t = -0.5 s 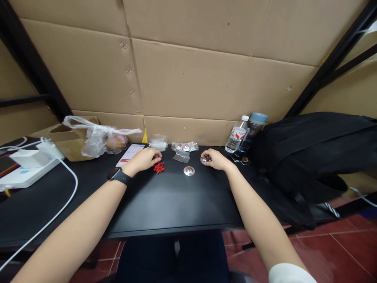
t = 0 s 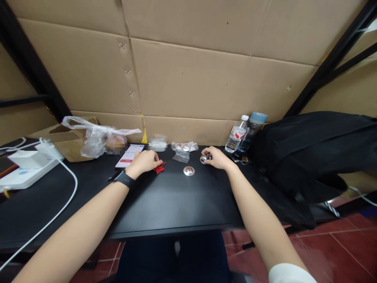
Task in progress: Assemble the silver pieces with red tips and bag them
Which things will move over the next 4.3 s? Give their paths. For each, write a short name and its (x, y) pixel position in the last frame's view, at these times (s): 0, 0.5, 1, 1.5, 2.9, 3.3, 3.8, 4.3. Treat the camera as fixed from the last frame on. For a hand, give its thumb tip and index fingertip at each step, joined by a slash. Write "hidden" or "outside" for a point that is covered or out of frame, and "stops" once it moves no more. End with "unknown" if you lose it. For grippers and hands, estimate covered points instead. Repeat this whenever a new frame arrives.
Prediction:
silver disc: (205, 157) (202, 153) (180, 158) (178, 158) (181, 160) (179, 166) (179, 180) (179, 180)
small red tip: (161, 163) (166, 155) (177, 157) (176, 158) (181, 161) (182, 166) (179, 178) (179, 178)
left hand: (163, 162)/(157, 164) (166, 157)/(165, 158) (178, 159)/(176, 158) (177, 158)/(178, 159) (179, 158)/(180, 155) (179, 167)/(181, 161) (163, 163)/(163, 163) (164, 162)/(163, 164)
right hand: (205, 162)/(203, 156) (200, 160)/(199, 150) (180, 165)/(183, 154) (178, 166)/(182, 157) (183, 164)/(184, 165) (185, 165)/(184, 165) (189, 169)/(188, 169) (198, 165)/(195, 160)

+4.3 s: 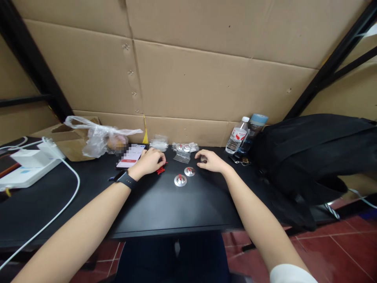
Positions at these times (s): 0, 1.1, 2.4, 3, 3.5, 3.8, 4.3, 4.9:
silver disc with red tip: (189, 171) (183, 159) (197, 167) (197, 168) (192, 168) (188, 165) (188, 162) hidden
silver disc: (180, 181) (180, 160) (195, 169) hidden hidden hidden hidden hidden
left hand: (165, 163)/(164, 164) (180, 160)/(180, 161) (186, 178)/(191, 174) (183, 181)/(192, 177) (182, 181)/(192, 178) (181, 181)/(192, 177) (175, 175)/(186, 172) (177, 163)/(177, 162)
right hand: (199, 165)/(196, 161) (184, 160)/(186, 160) (198, 175)/(195, 168) (195, 178)/(196, 174) (193, 175)/(190, 170) (190, 170)/(188, 163) (186, 164)/(187, 159) (191, 163)/(191, 162)

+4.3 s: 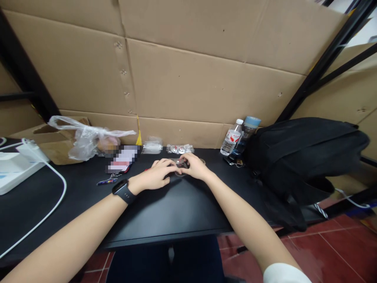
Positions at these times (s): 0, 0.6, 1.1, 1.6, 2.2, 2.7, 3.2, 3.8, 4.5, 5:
small clear plastic bag: (180, 167) (179, 163) (179, 166) (179, 166) (205, 147) (201, 153) (199, 150) stops
silver disc: hidden hidden hidden hidden (200, 162) (200, 162) (200, 162) (200, 161) (174, 159) (175, 160)
left hand: (169, 178)/(181, 174) (171, 165)/(171, 164) (171, 169)/(173, 168) (172, 164)/(173, 166) (165, 160)/(170, 157) (160, 163)/(163, 164) (161, 165)/(161, 168) (166, 162)/(165, 163) (173, 160)/(174, 161) (173, 160)/(174, 162)
right hand: (181, 166)/(181, 161) (186, 165)/(186, 164) (188, 168)/(181, 166) (183, 165)/(183, 165) (208, 150)/(209, 146) (209, 155)/(203, 155) (203, 155)/(198, 150) (202, 166)/(197, 160) (175, 168)/(177, 156) (174, 169)/(178, 161)

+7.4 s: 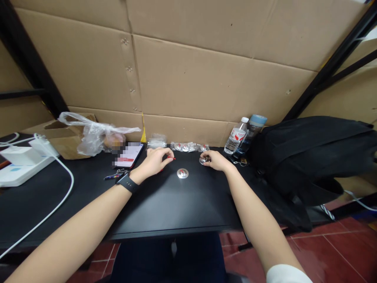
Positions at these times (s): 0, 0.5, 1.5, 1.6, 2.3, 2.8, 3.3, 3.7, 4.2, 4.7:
silver disc: (183, 173) (183, 173) (183, 173) (183, 173) (183, 173) (182, 164) (182, 162) (181, 161) (187, 158) (188, 157)
silver disc: (204, 159) (181, 155) (179, 156) (177, 156) (175, 161) (177, 161) (180, 162) (180, 161) (186, 158) (187, 157)
small red tip: (174, 159) (178, 156) (179, 157) (179, 158) (181, 161) (175, 160) (178, 161) (180, 160) (182, 159) (183, 158)
left hand: (173, 158)/(172, 159) (178, 157)/(179, 158) (177, 157)/(177, 158) (177, 157)/(177, 158) (179, 162)/(179, 162) (175, 159)/(175, 161) (180, 161)/(179, 162) (178, 161)/(179, 162) (154, 156)/(156, 156) (149, 157)/(157, 155)
right hand: (205, 164)/(201, 159) (182, 164)/(183, 151) (181, 159)/(182, 160) (182, 158)/(182, 160) (183, 162)/(183, 161) (185, 164)/(184, 165) (182, 159)/(184, 159) (180, 164)/(179, 156) (186, 161)/(185, 152) (187, 161)/(186, 152)

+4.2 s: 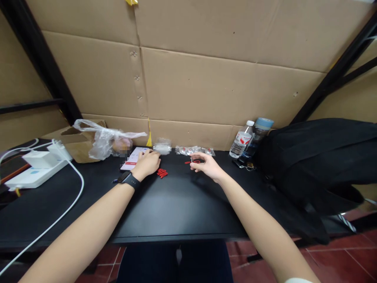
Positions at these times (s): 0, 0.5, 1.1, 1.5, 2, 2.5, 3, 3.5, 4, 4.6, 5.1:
silver disc: (192, 162) (193, 161) (199, 157) (200, 160) (204, 172) (197, 173) (193, 168) (192, 170) hidden hidden hidden
silver disc: (190, 162) (192, 161) (198, 156) (199, 160) hidden hidden hidden hidden hidden hidden hidden
small red tip: (187, 163) (187, 163) (195, 158) hidden hidden hidden hidden hidden hidden hidden hidden
small clear plastic bag: hidden hidden (190, 166) (194, 174) (191, 170) (189, 169) (188, 171) (192, 174) (191, 165) (188, 169) (188, 167)
left hand: (160, 160)/(161, 160) (154, 161)/(162, 159) (185, 174)/(190, 170) (189, 189)/(195, 184) (188, 188)/(196, 181) (187, 191)/(195, 183) (186, 195)/(195, 186) (180, 182)/(191, 175) (184, 167)/(183, 168) (181, 170)/(185, 170) (180, 170)/(183, 170)
right hand: (191, 165)/(190, 156) (191, 165)/(190, 156) (198, 161)/(197, 152) (199, 167)/(198, 158) (202, 184)/(204, 179) (197, 181)/(197, 175) (193, 173)/(193, 165) (197, 167)/(193, 166) (197, 168)/(199, 168) (195, 170)/(190, 169) (192, 169)/(190, 169)

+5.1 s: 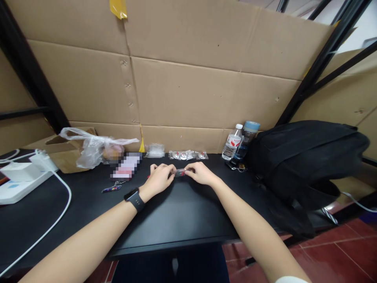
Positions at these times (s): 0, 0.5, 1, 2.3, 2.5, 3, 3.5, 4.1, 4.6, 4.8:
small clear plastic bag: (180, 171) (181, 168) (201, 152) (197, 154) stops
silver disc: hidden hidden (202, 168) (204, 163) (204, 163) (186, 165) (177, 166) (179, 165) (179, 173) (181, 177)
small red tip: hidden hidden hidden hidden (161, 178) (170, 166) (175, 165) (177, 167) (180, 173) (182, 175)
left hand: (174, 175)/(176, 174) (174, 171)/(175, 170) (160, 167)/(165, 168) (157, 175)/(160, 178) (158, 177)/(161, 179) (169, 167)/(170, 166) (175, 167)/(176, 168) (175, 167)/(177, 168) (178, 175)/(181, 172) (176, 177)/(180, 173)
right hand: (185, 173)/(184, 173) (183, 173)/(184, 169) (204, 154)/(205, 152) (203, 170)/(201, 162) (203, 170)/(201, 161) (185, 172)/(185, 160) (176, 175)/(179, 164) (179, 167)/(178, 170) (182, 172)/(182, 174) (183, 173)/(184, 176)

